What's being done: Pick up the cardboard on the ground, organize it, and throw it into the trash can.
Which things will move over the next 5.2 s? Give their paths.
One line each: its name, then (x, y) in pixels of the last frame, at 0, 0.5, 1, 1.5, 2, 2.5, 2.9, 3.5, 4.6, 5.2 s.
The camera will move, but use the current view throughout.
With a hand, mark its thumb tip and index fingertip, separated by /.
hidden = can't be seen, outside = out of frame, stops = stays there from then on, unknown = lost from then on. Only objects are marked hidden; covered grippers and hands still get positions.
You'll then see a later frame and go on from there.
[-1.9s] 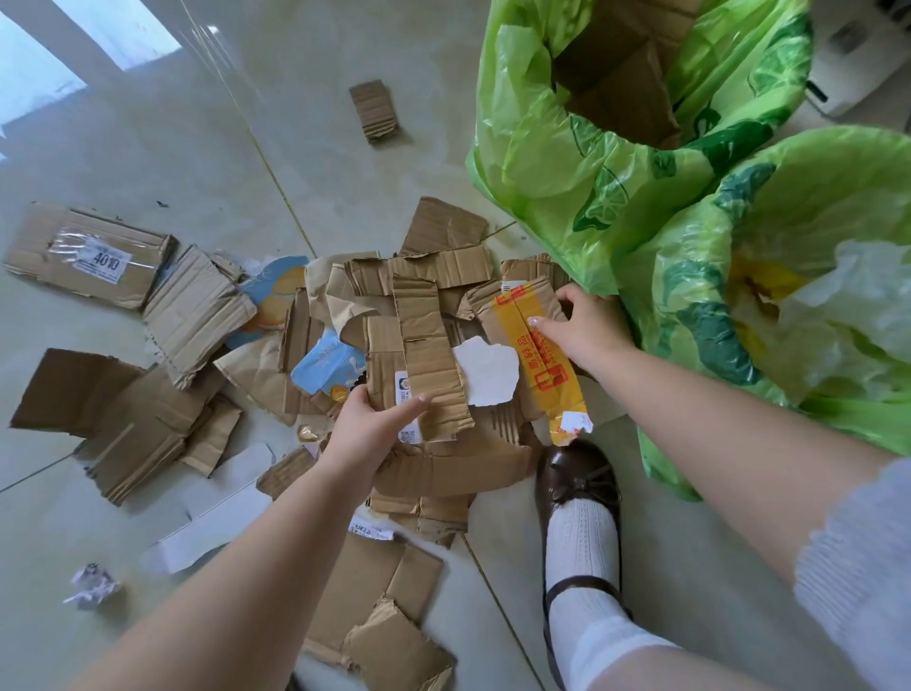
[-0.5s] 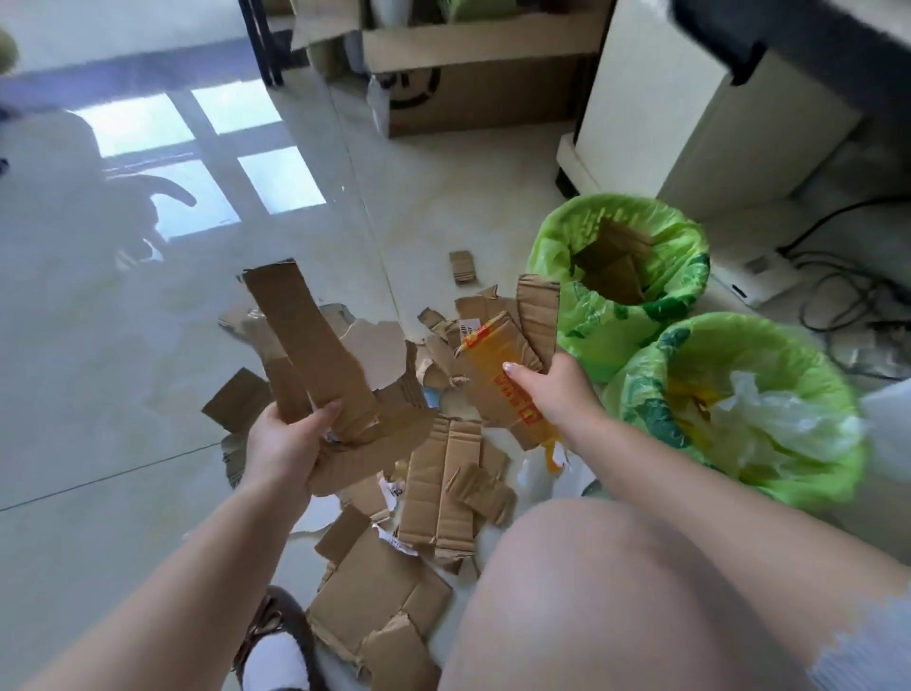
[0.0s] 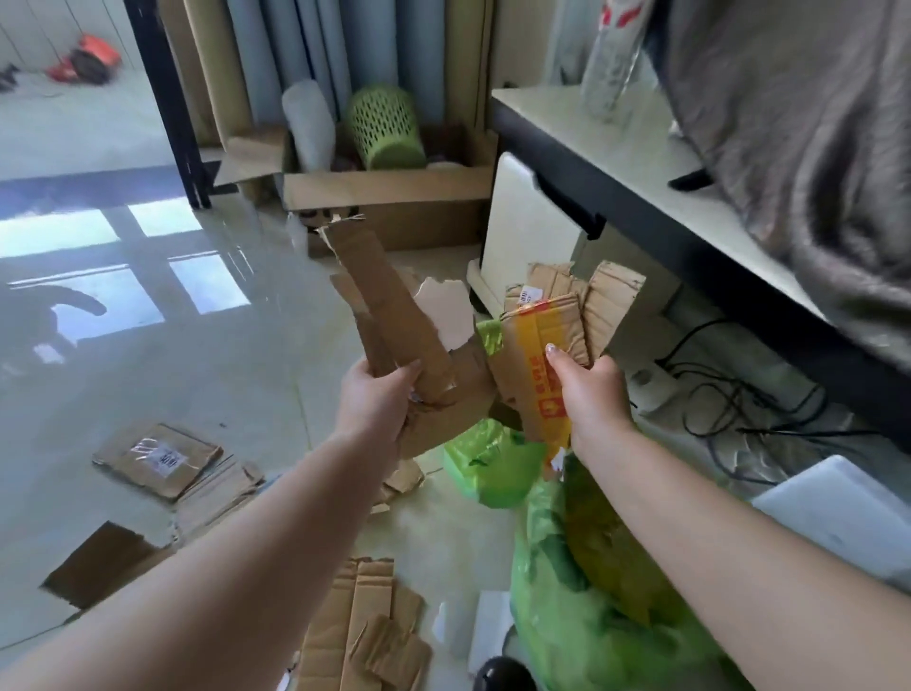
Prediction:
bunch of cardboard strips with white scrap: (416, 335) (505, 349) (507, 368) (526, 360) stops
cardboard bunch with yellow tape: (552, 349) (535, 360) (534, 387) (532, 416) stops
large flat cardboard pieces: (349, 620) (349, 620) (349, 620) (349, 620) (366, 651) (306, 581) outside outside (277, 657) (211, 502)
creased cardboard pieces with small flap: (391, 653) (391, 653) (391, 653) (391, 653) (376, 656) (368, 628) (348, 659) (343, 660) (348, 579) (356, 412)
rounded torn cardboard piece: outside outside outside outside outside outside outside outside outside (355, 661)
left hand: (420, 362)/(418, 352) (532, 347)/(508, 330) (519, 374)/(502, 344) (350, 522)/(348, 505) (333, 643)/(314, 626) (259, 592)/(259, 588) outside outside (235, 668)/(222, 638) (192, 508)/(198, 510)
right hand: (552, 340)/(562, 358) (525, 356)/(536, 350) (522, 376)/(536, 345) (403, 513)/(397, 490) (381, 665)/(399, 600) (380, 607)/(391, 598) (359, 632)/(377, 614) (371, 617)/(382, 575) (351, 583)/(359, 574) (383, 394)/(385, 406)

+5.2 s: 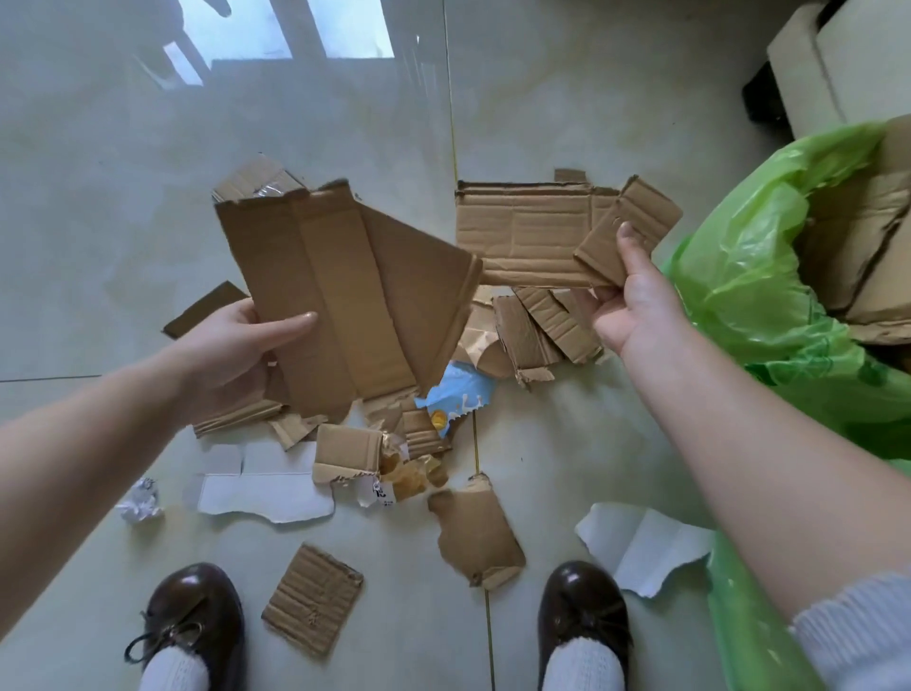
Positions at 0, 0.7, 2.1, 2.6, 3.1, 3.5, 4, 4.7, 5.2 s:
large flat cardboard pieces: (342, 299) (481, 320) (463, 167) outside outside outside hidden hidden hidden
creased cardboard pieces with small flap: (562, 235) (582, 306) outside outside outside outside hidden hidden hidden
folded dark cardboard pieces: (214, 313) (214, 313) (214, 313) (214, 313) (214, 313) (214, 313) (214, 313) (214, 313) (256, 356)
left hand: (324, 313)/(328, 309) (501, 351)/(501, 351) (464, 255)/(472, 225) outside outside (899, 235)/(835, 65) outside (185, 350)/(136, 301) (254, 379)/(172, 308)
right hand: (609, 219)/(601, 238) (572, 328)/(581, 323) (825, 239)/(826, 229) outside outside outside (129, 161)/(164, 25) (320, 312)/(346, 278) (334, 314)/(387, 257)

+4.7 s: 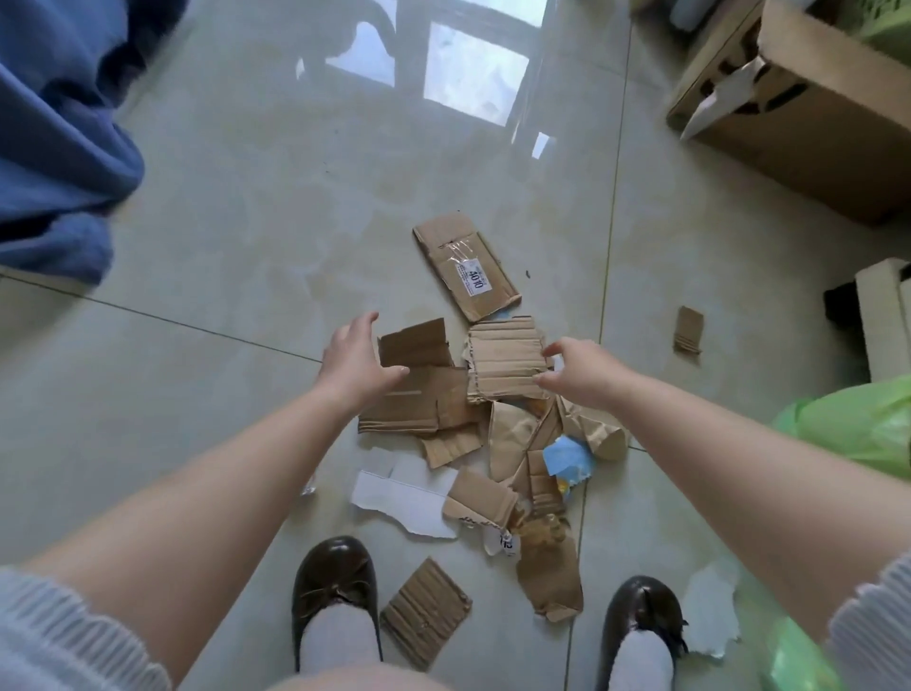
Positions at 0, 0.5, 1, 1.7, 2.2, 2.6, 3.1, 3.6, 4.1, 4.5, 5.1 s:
folded dark cardboard pieces: (416, 385) (425, 376) (426, 375) (434, 239) (483, 240) (461, 227) (436, 232) (648, 220) outside outside outside
ribbed cardboard stack: (505, 359) (501, 358) (515, 351) (616, 272) (631, 309) (522, 364) (548, 337) (904, 322) outside outside outside
cardboard with white 4010 label: (467, 268) (467, 268) (467, 268) (467, 268) (489, 301) (485, 286) (461, 294) (644, 316) outside hidden hidden
blue carton scrap with barcode: hidden hidden hidden (495, 320) (495, 320) (491, 311) (486, 311) (516, 311) (488, 300) stops
left hand: (409, 367)/(372, 312) (419, 399)/(373, 318) (420, 378)/(403, 362) (431, 244)/(427, 248) (478, 239)/(454, 238) (460, 229)/(444, 231) (435, 232)/(412, 233) (642, 219)/(631, 198) outside outside outside
right hand: (531, 376)/(543, 351) (497, 366)/(543, 332) (516, 348)/(536, 339) (632, 267)/(619, 268) (645, 307)/(636, 301) (531, 353)/(532, 350) (562, 326)/(564, 323) outside outside outside outside

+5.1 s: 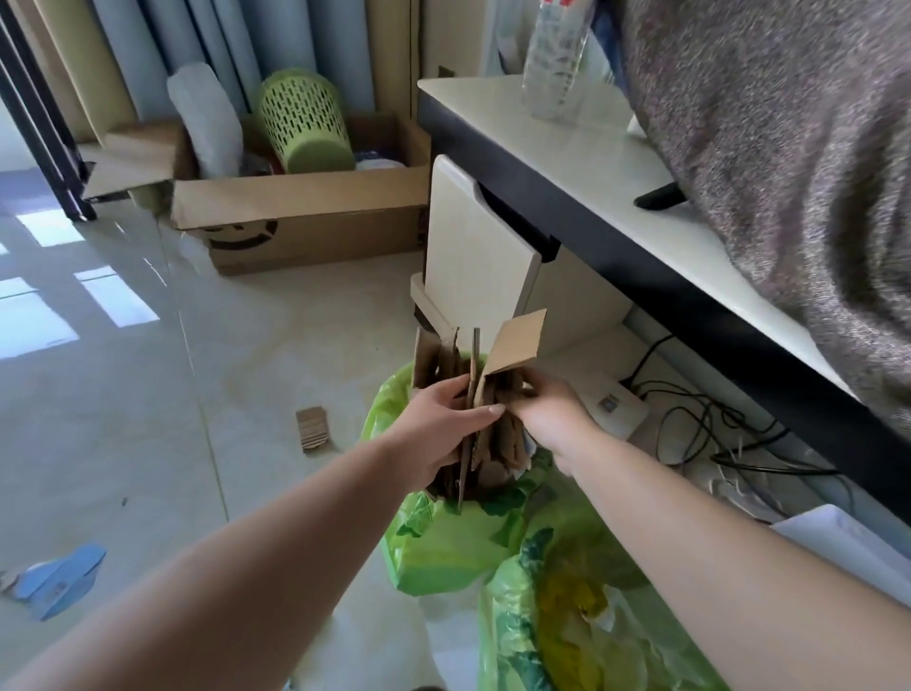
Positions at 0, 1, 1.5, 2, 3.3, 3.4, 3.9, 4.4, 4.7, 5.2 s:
ribbed cardboard stack: (510, 392) (528, 402) (528, 402) hidden hidden hidden hidden hidden hidden hidden
tan cardboard scraps: outside outside outside outside outside outside outside outside (170, 689) outside
crumpled tan cardboard: (279, 605) (279, 605) (279, 605) (279, 605) (252, 641) (257, 646) (296, 564) (266, 655) (292, 619) outside
left hand: (503, 413)/(501, 389) (263, 603)/(258, 547) outside outside (189, 684)/(183, 687) (193, 678)/(195, 674) (175, 687)/(168, 685) (177, 675)/(166, 677) (154, 677)/(137, 678) outside
right hand: (499, 389)/(490, 377) (444, 531)/(464, 467) outside/(291, 638) (279, 630)/(273, 595) (262, 657)/(240, 617) (263, 658)/(243, 616) (280, 586)/(283, 558) (243, 673)/(258, 625) (272, 640)/(284, 607) outside

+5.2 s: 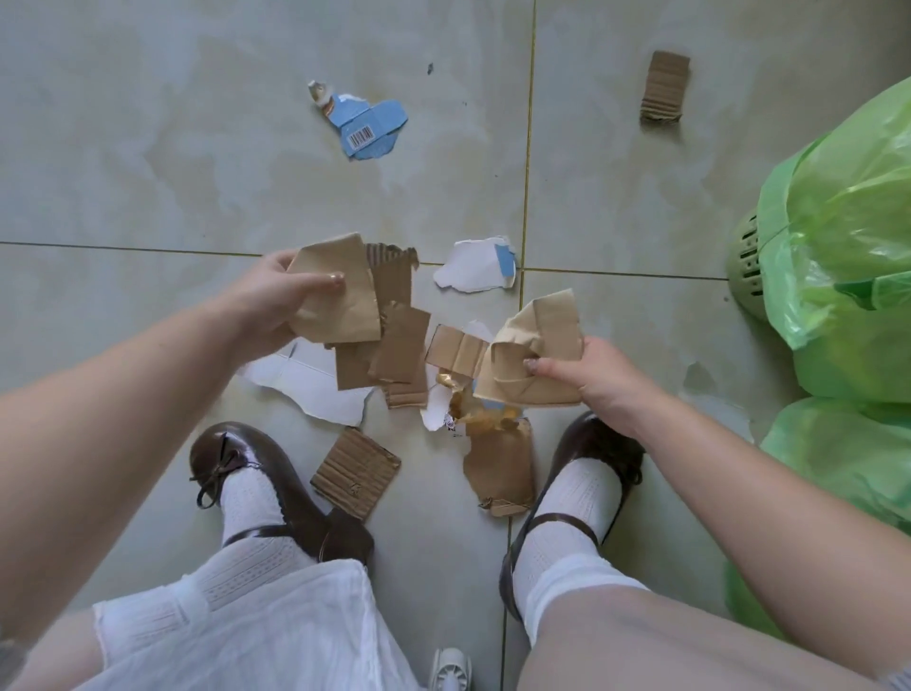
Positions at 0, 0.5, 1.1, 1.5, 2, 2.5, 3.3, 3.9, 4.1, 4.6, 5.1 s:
tan cardboard scraps: (342, 296) (387, 373) (435, 397) (418, 409) (443, 298) outside outside outside outside hidden hidden
crumpled tan cardboard: (534, 350) (477, 363) (515, 364) (546, 349) (710, 293) outside outside outside hidden hidden hidden
left hand: (345, 282)/(344, 273) (397, 357)/(401, 334) (429, 394)/(424, 353) (420, 411)/(407, 382) (431, 307)/(418, 263) outside outside outside outside (301, 63)/(300, 40) (368, 132)/(385, 74)
right hand: (521, 368)/(527, 351) (476, 368)/(485, 352) (517, 369)/(523, 363) (546, 357)/(552, 346) (679, 297)/(690, 291) outside outside outside unknown

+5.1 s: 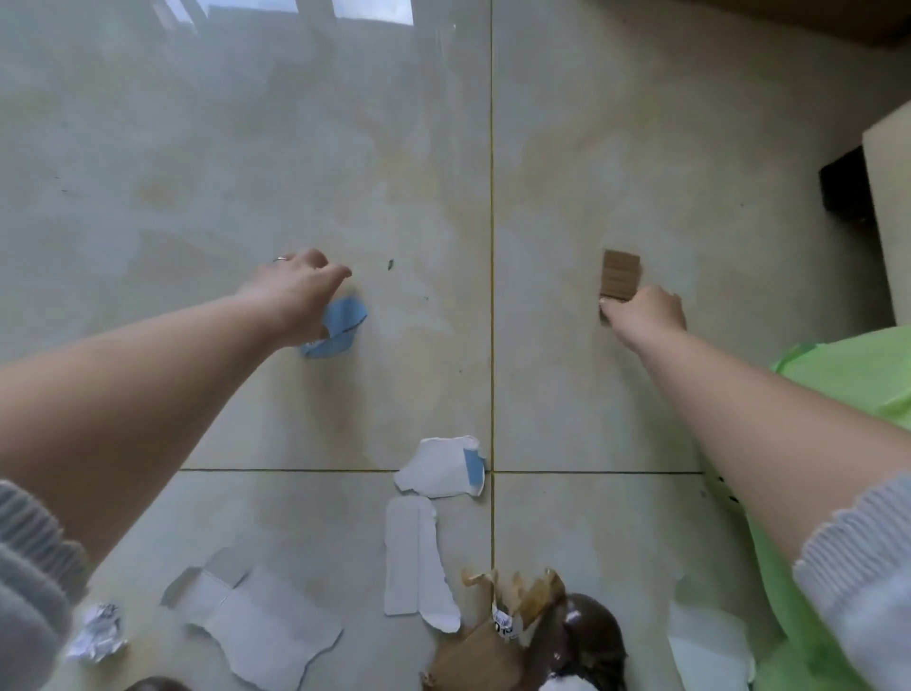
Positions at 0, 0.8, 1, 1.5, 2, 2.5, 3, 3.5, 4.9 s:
blue carton scrap with barcode: (335, 325) (331, 356) (295, 436) (257, 643) (261, 621) (298, 565) (381, 604) (426, 544) hidden
small corrugated cardboard rectangle: (619, 275) (483, 368) (449, 471) (457, 526) (431, 488) (504, 502) outside outside outside
torn white carton panel: (256, 620) (256, 620) (256, 620) (256, 620) (276, 644) (303, 593) (386, 639) (426, 570) hidden
white scrap with blue corner: (441, 467) (441, 467) (441, 467) (441, 467) (421, 469) (479, 494) hidden hidden hidden
rounded torn cardboard piece: (474, 660) (474, 660) (474, 660) (474, 660) (474, 660) (474, 660) (474, 660) (452, 669) outside
left hand: (324, 331)/(343, 271) (324, 362)/(324, 335) (281, 447)/(283, 429) (243, 647)/(260, 622) (249, 618)/(268, 580) (291, 581)/(292, 565) (391, 617)/(379, 594) (424, 553)/(410, 546) unknown
right hand: (603, 297)/(627, 306) (486, 364)/(491, 359) (444, 467)/(454, 449) (455, 517)/(465, 500) (443, 492)/(452, 464) (494, 512)/(507, 491) outside/(498, 683) outside/(475, 676) unknown

